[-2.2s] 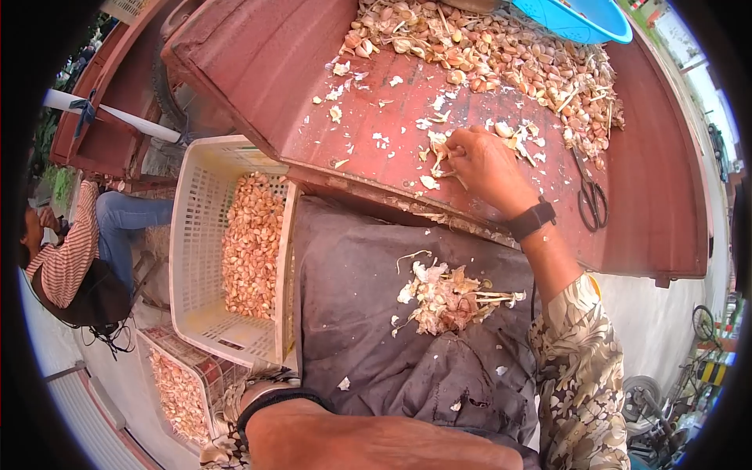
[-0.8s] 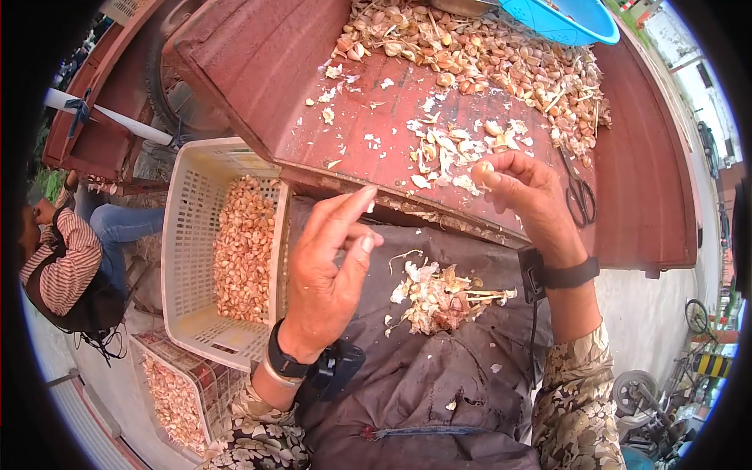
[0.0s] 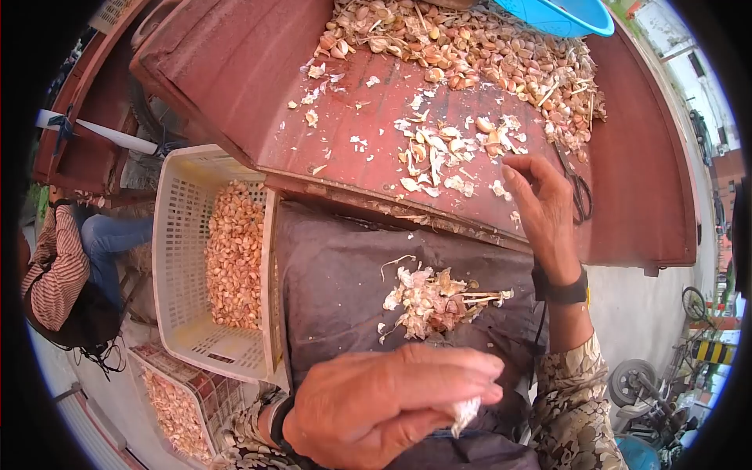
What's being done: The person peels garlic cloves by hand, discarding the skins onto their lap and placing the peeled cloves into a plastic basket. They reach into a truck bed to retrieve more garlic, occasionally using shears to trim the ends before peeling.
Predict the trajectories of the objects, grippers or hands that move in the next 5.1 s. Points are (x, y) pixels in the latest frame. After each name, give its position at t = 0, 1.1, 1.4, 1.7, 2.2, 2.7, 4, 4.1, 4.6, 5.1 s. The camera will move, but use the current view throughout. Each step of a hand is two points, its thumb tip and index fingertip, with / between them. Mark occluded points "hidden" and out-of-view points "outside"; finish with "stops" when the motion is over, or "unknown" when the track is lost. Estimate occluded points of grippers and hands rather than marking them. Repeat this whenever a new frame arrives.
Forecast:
large white garlic clove: (484, 125) (484, 125) (484, 125) (502, 138) (537, 170) (480, 357) hidden hidden hidden hidden
left hand: (450, 402)/(471, 373) (343, 312)/(356, 280) (187, 275)/(179, 254) (381, 193)/(388, 178) (457, 147)/(461, 139) (479, 378)/(498, 337) (193, 299)/(185, 281) (212, 293)/(206, 276) (364, 296)/(375, 276) (456, 134)/(459, 131)
right hand: (508, 171)/(507, 165) (446, 300)/(433, 293) (499, 128)/(501, 123) (485, 123)/(483, 119) (552, 173)/(534, 164) (484, 210)/(474, 219) (441, 153)/(436, 142) (451, 162)/(449, 153) outside (633, 437)/(640, 428)

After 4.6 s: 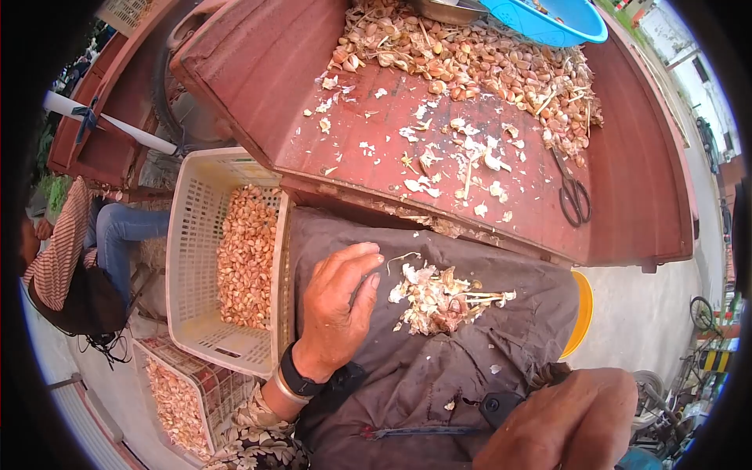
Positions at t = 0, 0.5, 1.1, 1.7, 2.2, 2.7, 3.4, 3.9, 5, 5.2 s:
yellowish garlic clove: hidden hidden hidden hidden hidden hidden hidden hidden (490, 217) (497, 233)
loose garlic skins: (458, 157) (458, 157) (458, 157) (458, 157) (431, 176) (441, 243) (441, 243) (441, 243) hidden hidden
left hand: (366, 279)/(377, 259) (456, 141)/(459, 138) (176, 258)/(174, 251) (268, 219)/(263, 189) (406, 153)/(405, 119) (413, 159)/(413, 136) (453, 97)/(447, 68) (370, 110)/(378, 87) (480, 225)/(499, 208) (483, 240)/(504, 225)
right hand: outside (624, 399)/(630, 386) outside (459, 170)/(473, 139) (433, 164)/(442, 136) (509, 180)/(506, 145) (460, 80)/(457, 72) (533, 163)/(529, 146) (501, 222)/(493, 218) (503, 239)/(496, 236)

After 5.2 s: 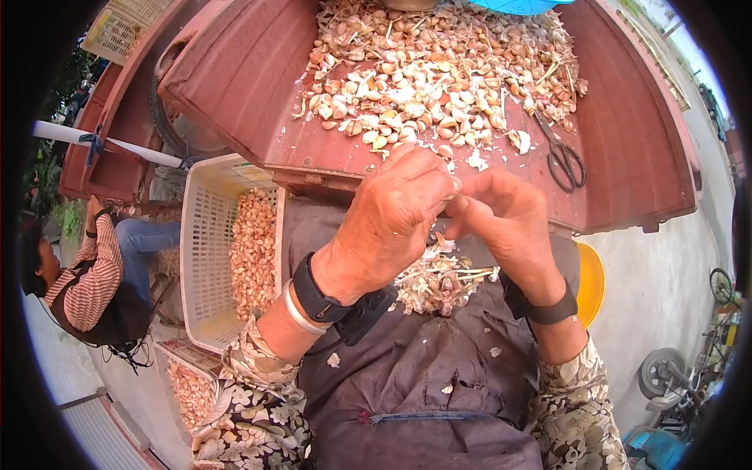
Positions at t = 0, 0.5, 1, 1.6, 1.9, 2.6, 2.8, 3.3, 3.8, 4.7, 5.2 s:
yellowish garlic clove: (451, 194) (457, 221) (452, 240) hidden hidden hidden hidden hidden hidden hidden hidden
tan garlic clove: hidden hidden hidden hidden hidden (376, 198) (395, 211) (378, 230) (358, 251) hidden hidden
pale garlic clove: hidden hidden hidden hidden hidden hidden (456, 162) outside hidden hidden hidden
left hand: (438, 202)/(453, 184) (457, 236)/(459, 218) (446, 246)/(453, 228) (444, 231)/(448, 210) (398, 154)/(410, 142) (381, 193)/(387, 187) (398, 208)/(406, 203) (389, 231)/(402, 225) (347, 231)/(374, 231) (232, 235)/(233, 219) (332, 196)/(323, 169)
right hand: (459, 200)/(454, 198) (467, 216)/(460, 228) (462, 259)/(466, 251) (544, 257)/(525, 258) (612, 281)/(605, 285) (452, 155)/(456, 148) (455, 162)/(458, 156) outside/(467, 442) outside (349, 123)/(355, 114) (338, 194)/(333, 168)

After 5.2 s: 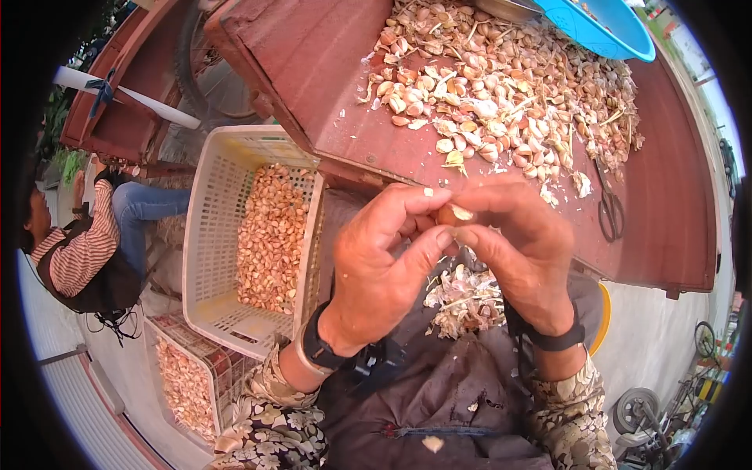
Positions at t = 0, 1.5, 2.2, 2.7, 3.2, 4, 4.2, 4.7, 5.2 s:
pale garlic clove: hidden hidden (428, 108) (435, 191) hidden hidden hidden hidden hidden
cream garlic clove: hidden hidden hidden hidden hidden hidden hidden (446, 275) (447, 292)
left hand: (447, 233)/(442, 197) (327, 211)/(332, 196) (393, 130)/(398, 122) (415, 189)/(424, 177) outside (416, 201)/(403, 167) (419, 222)/(428, 192) (452, 289)/(472, 228) (447, 306)/(449, 261)
right hand: (459, 235)/(462, 203) (426, 123)/(420, 113) (431, 108)/(434, 109) (436, 197)/(433, 190) (463, 181)/(458, 172) (422, 177)/(418, 162) (434, 254)/(433, 221) (457, 286)/(456, 265) (454, 300)/(461, 285)

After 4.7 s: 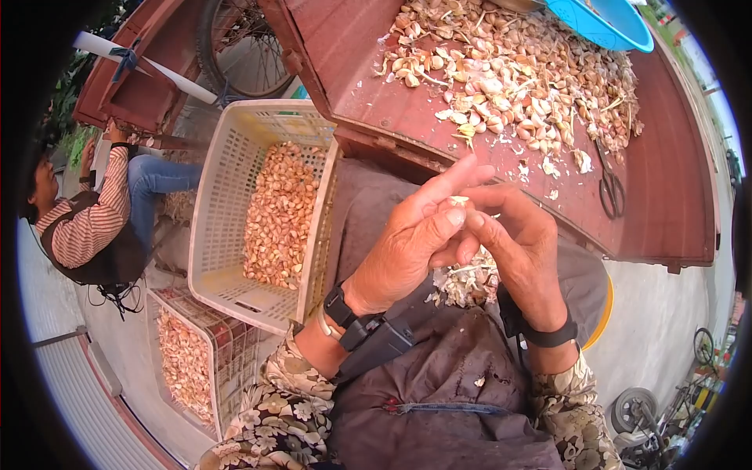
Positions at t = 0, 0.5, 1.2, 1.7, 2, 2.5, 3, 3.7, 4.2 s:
cream garlic clove: (458, 204) (459, 223) (425, 242) (380, 188) hidden hidden hidden hidden hidden
papery garlic clove: hidden hidden hidden hidden hidden hidden hidden (505, 111) (510, 155)
left hand: (464, 208)/(480, 167) (459, 238)/(461, 195) (426, 262)/(440, 222) (399, 435)/(440, 417) outside (233, 221)/(215, 173) (381, 235)/(390, 209) (348, 445)/(373, 382) outside
right hand: (469, 215)/(467, 200) (466, 227)/(472, 218) (430, 248)/(434, 240) (393, 174)/(380, 159) (374, 136)/(369, 139) (408, 86)/(419, 84) (415, 224)/(406, 191) (511, 111)/(501, 105) (519, 152)/(500, 139)

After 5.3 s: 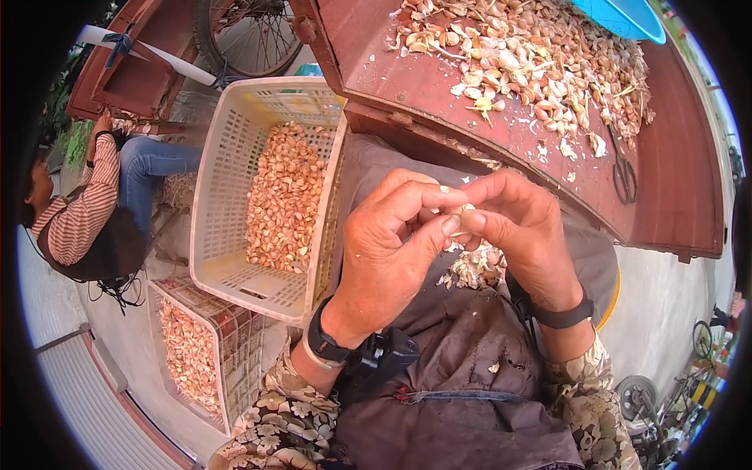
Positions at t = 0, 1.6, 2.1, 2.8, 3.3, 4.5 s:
papery garlic clove: (462, 215) (527, 158) hidden hidden hidden hidden
left hand: (456, 220)/(461, 193) (517, 175)/(517, 140) unknown
right hand: (468, 216)/(461, 201) (545, 157)/(526, 148) (633, 166)/(625, 164) (558, 139)/(564, 127) (571, 140)/(563, 142) (565, 136)/(565, 134)

